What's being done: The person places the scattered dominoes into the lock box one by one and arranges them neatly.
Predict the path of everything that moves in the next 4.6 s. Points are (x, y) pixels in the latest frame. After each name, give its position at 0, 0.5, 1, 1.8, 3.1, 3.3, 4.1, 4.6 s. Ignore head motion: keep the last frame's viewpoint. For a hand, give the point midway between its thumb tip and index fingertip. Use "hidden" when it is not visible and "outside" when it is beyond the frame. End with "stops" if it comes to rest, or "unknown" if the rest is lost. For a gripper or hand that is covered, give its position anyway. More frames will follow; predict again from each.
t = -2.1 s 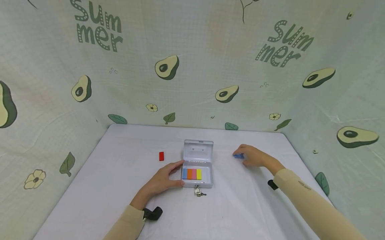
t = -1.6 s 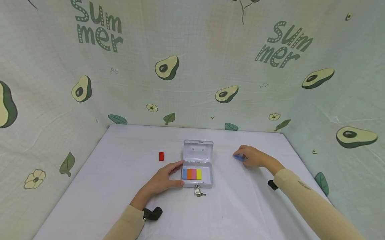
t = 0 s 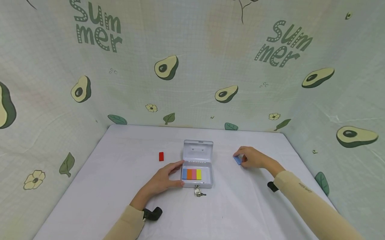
blue domino: (238, 160) (238, 161) (235, 162) (227, 163) (213, 167) (211, 167) (206, 171) (206, 172)
right hand: (240, 162) (240, 163) (238, 163) (229, 165) (213, 170) (212, 171) (207, 174) (207, 174)

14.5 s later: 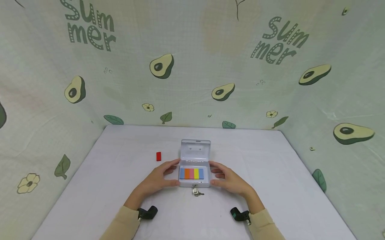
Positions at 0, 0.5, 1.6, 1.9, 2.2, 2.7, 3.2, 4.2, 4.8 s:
left hand: (181, 174) (177, 170) (166, 159) (162, 157) (158, 156) (157, 154) (158, 157) stops

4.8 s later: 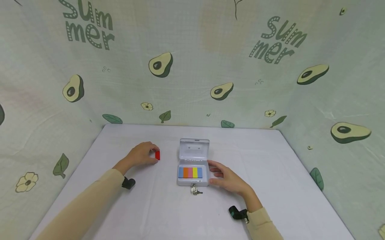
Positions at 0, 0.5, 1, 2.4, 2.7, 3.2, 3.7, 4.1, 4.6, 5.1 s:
red domino: (158, 155) (158, 155) (158, 156) (182, 159) (187, 161) (192, 163) (197, 166) (199, 168) (201, 169) (202, 171)
left hand: (157, 158) (157, 158) (158, 158) (184, 162) (188, 164) (194, 167) (199, 169) (200, 171) (203, 173) (204, 173)

